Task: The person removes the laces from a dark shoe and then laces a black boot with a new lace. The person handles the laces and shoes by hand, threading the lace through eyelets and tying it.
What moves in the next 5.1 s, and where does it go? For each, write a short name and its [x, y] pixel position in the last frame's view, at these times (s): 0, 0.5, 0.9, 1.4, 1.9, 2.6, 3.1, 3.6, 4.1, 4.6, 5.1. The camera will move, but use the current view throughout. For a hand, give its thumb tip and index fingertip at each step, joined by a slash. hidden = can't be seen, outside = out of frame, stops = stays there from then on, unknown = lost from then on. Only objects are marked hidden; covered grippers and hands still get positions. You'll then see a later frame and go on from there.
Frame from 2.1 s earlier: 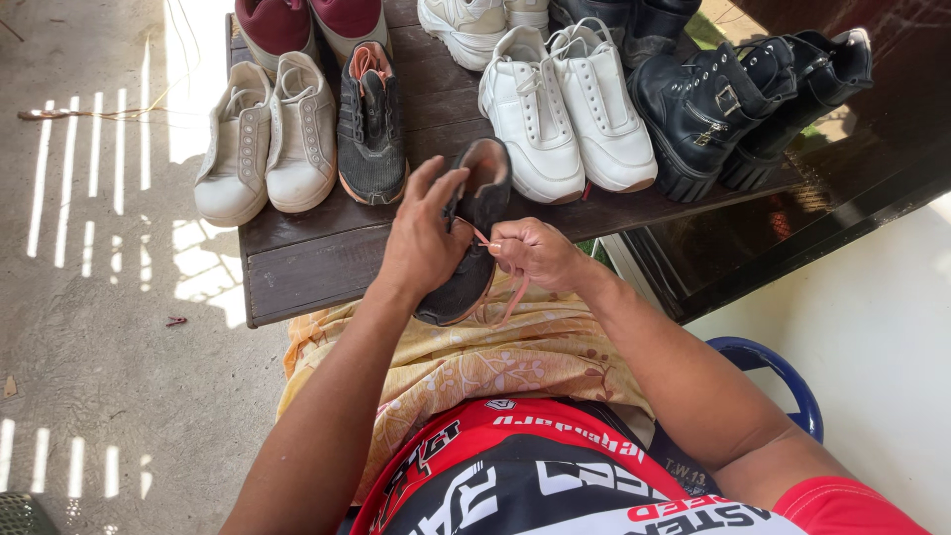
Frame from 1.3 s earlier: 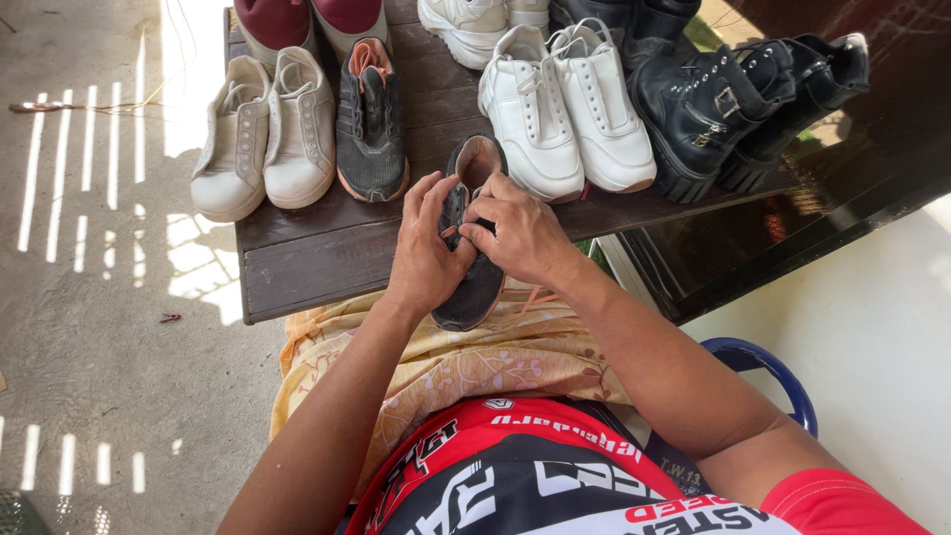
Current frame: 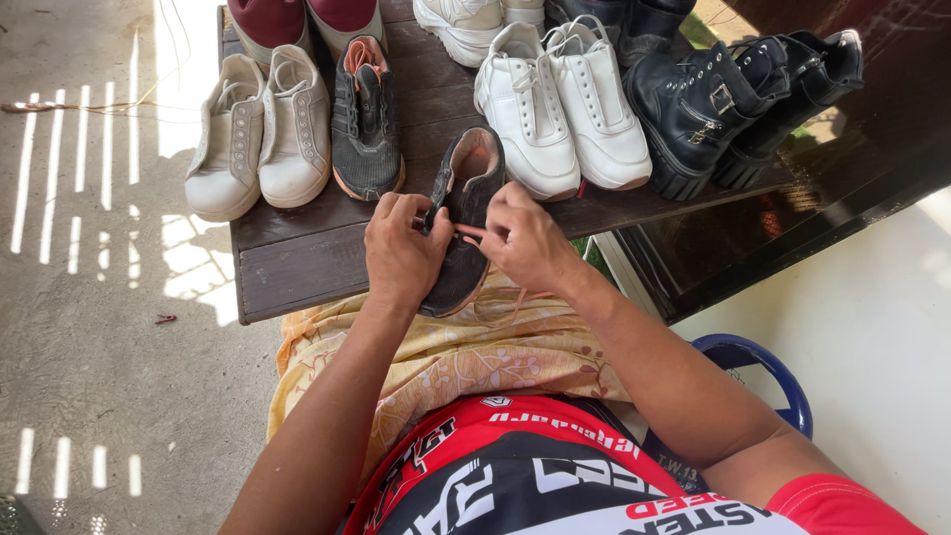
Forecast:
dark sneaker with orange trim: [462, 226] [463, 222] [474, 213] [458, 147] [458, 147] [458, 147] [458, 147] [422, 102] [437, 105] [439, 134] [411, 11]
salmon-pink shoelace: [498, 265] [501, 242] [591, 231] [613, 215] [518, 197] [481, 91] [444, 94] [420, 43] [440, 65] [430, 122] [403, 15]
left hand: [445, 211]/[429, 204] [445, 216]/[446, 175] [455, 217]/[454, 179] [570, 279]/[565, 283] [522, 186]/[522, 168] [471, 179]/[467, 171] [453, 144]/[450, 127] [474, 140]/[464, 97] [457, 145]/[443, 113] [415, 147]/[416, 131] [386, 140]/[384, 124]
right hand: [482, 235]/[498, 237] [482, 226]/[494, 232] [611, 131]/[611, 147] [649, 97]/[633, 92] [536, 248]/[465, 242] [548, 58]/[531, 69] [469, 145]/[470, 136] [478, 129]/[469, 99] [469, 178]/[439, 110] [431, 187]/[430, 132] [433, 70]/[420, 42]

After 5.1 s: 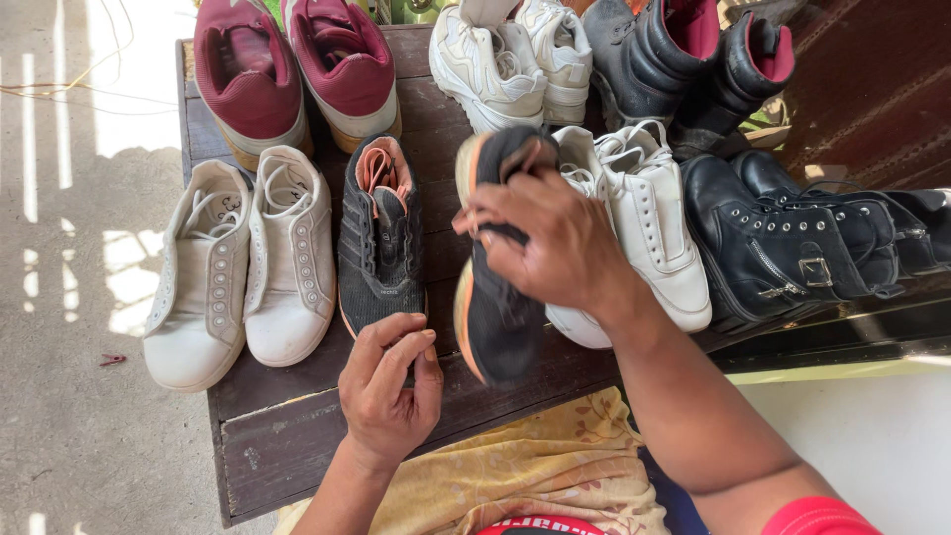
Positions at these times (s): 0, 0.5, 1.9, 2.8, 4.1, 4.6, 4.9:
dark sneaker with orange trim: [502, 256] [468, 245] [529, 321] stops
salmon-pink shoelace: [475, 220] [445, 196] [496, 293] stops
black leather boot: [780, 250] [780, 250] [614, 229] outside [567, 507] outside outside
black leather boot: [854, 208] [854, 208] [627, 134] [550, 308] [420, 460] [433, 486] [433, 486]
left hand: [425, 342]/[427, 332] [418, 345]/[422, 329] outside outside outside/[470, 513] outside outside
right hand: [492, 240]/[479, 205] [442, 231]/[436, 151] [700, 210]/[729, 167] [789, 477]/[784, 514] [624, 430]/[640, 409] outside unknown

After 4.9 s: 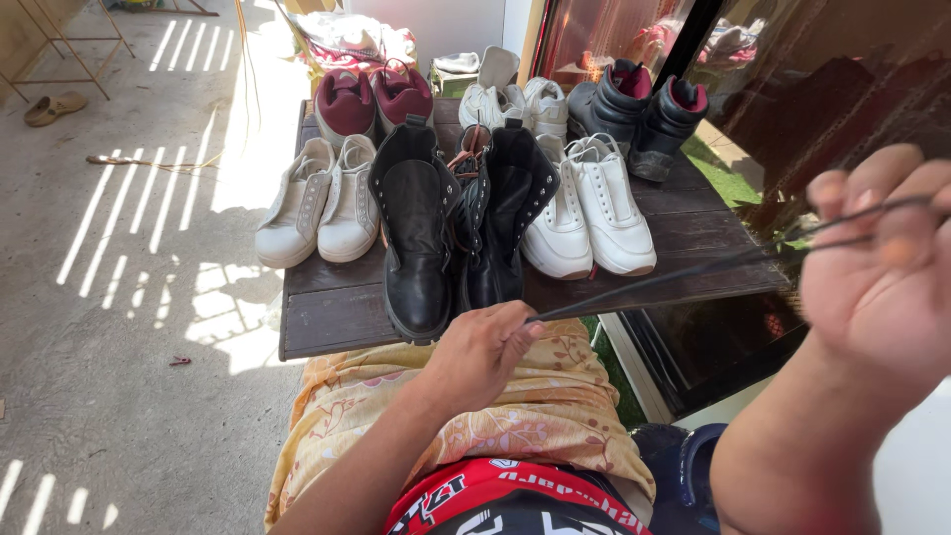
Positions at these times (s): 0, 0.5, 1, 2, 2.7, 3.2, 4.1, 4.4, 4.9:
black leather boot: [498, 220] [498, 220] [498, 220] [519, 217] stops
black bootlace: [684, 273] [652, 238] [550, 297] [566, 351] [547, 348] [541, 351] [516, 361] [514, 360] [500, 367]
left hand: [538, 327]/[517, 335] [457, 291]/[447, 302] [535, 297]/[494, 319] [509, 263]/[511, 236] [509, 253]/[518, 231] [508, 254]/[511, 245] [481, 257]/[472, 226] [475, 257]/[474, 222] [477, 250]/[473, 232]
right hand: [933, 245]/[887, 246] [761, 215]/[777, 197] [524, 314]/[523, 284] [552, 259]/[549, 252] [531, 246]/[526, 245] [523, 256]/[531, 237] [505, 248]/[499, 241] [494, 253]/[492, 248] [498, 243]/[497, 240]

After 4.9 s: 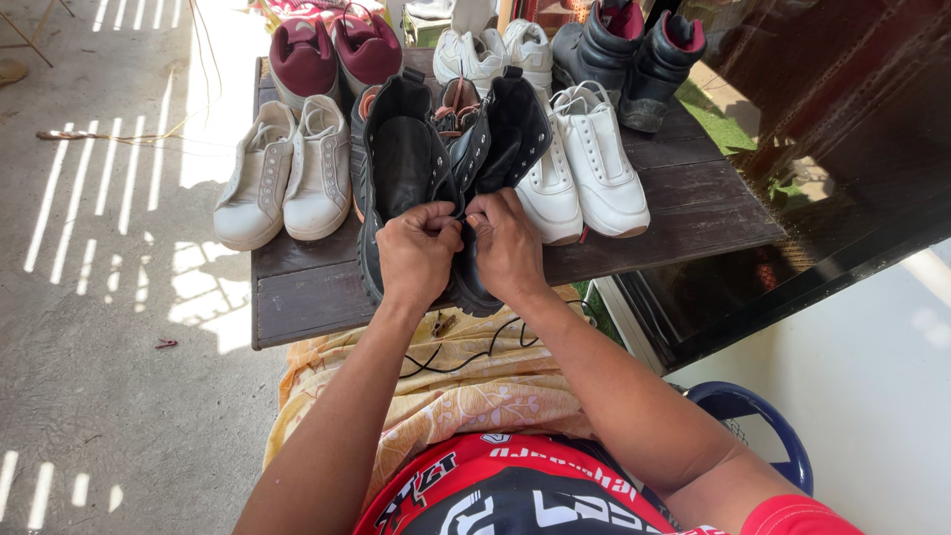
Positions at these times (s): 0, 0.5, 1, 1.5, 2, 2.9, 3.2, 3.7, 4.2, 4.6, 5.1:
black leather boot: [487, 190] [486, 190] [484, 188] [486, 189] [481, 189] [477, 192] [480, 193] [481, 192] [520, 249] stops
black bootlace: [483, 346] [483, 346] [480, 345] [481, 348] [480, 348] [475, 353] [465, 360] [482, 372] [561, 203] outside outside
left hand: [452, 224]/[448, 205] [451, 224]/[446, 208] [448, 225]/[444, 207] [451, 225]/[448, 210] [445, 224]/[448, 205] [419, 217]/[432, 210] [376, 193]/[380, 204] [428, 248]/[442, 261] outside unknown
right hand: [474, 215]/[474, 212] [470, 215]/[471, 216] [471, 223]/[470, 218] [481, 224]/[474, 215] [464, 224]/[466, 220] [464, 237]/[466, 220] [472, 240]/[480, 214] [505, 244]/[513, 242] outside unknown

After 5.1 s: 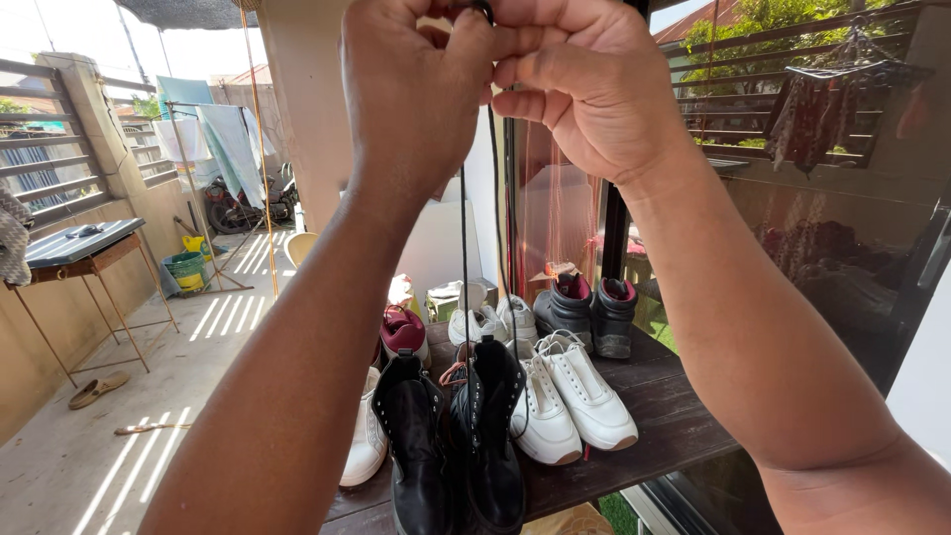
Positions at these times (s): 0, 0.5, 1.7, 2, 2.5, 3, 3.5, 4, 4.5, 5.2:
black leather boot: [490, 434] [490, 434] [478, 382] [477, 381] [477, 383] [476, 384] [473, 385] [478, 387] [481, 379] [484, 373]
black bootlace: [467, 238] [493, 196] outside outside outside outside outside [419, 527] [436, 529] [497, 395]
left hand: [476, 16]/[489, 21] outside/[483, 10] [469, 419]/[448, 391] [461, 418]/[453, 392] [450, 417]/[454, 396] [450, 411]/[458, 398] [406, 390]/[410, 388] [414, 384]/[423, 399] [481, 385]/[479, 376] [490, 387]/[488, 389]
right hand: [525, 51]/[497, 22] [515, 3]/[499, 9] [477, 402]/[477, 394] [477, 401]/[477, 394] [470, 401]/[472, 396] [470, 407]/[470, 400] [500, 390]/[494, 375] [499, 388]/[498, 383] [492, 388]/[500, 380] [505, 377]/[501, 382]

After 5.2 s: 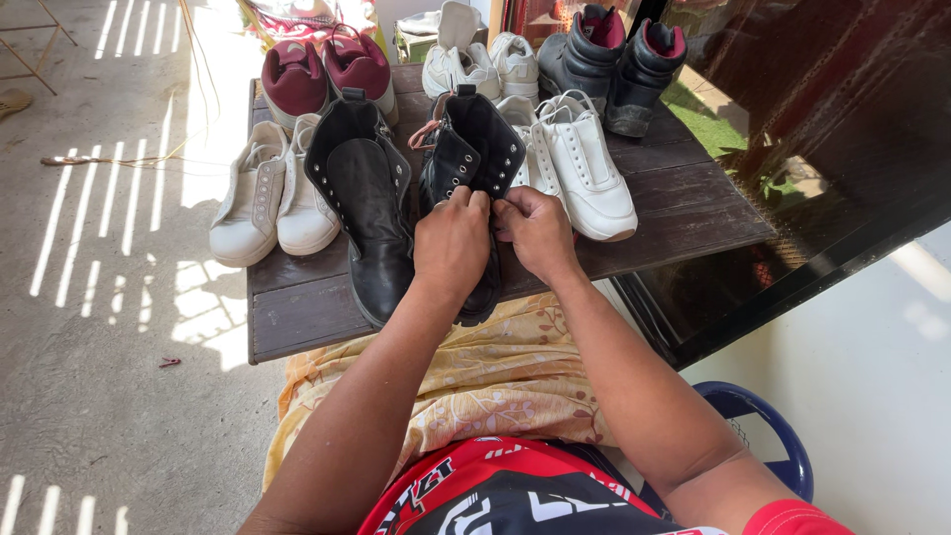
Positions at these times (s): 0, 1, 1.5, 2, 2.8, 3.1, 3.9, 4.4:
black bootlace: [486, 223] [508, 200] [517, 223] [462, 220] [477, 227] [477, 227] [471, 237] [459, 252]
left hand: [478, 213]/[476, 215] [486, 213]/[489, 158] [482, 210]/[485, 197] [442, 222]/[458, 219] [471, 226]/[466, 226] [452, 231]/[445, 238] [486, 231]/[480, 223] [472, 238]/[471, 237]
right hand: [497, 202]/[491, 208] [525, 173]/[521, 174] [537, 179]/[535, 180] [496, 185]/[497, 184] [511, 219]/[488, 185] [484, 215]/[477, 216] [474, 234]/[488, 225] [483, 207]/[516, 194]

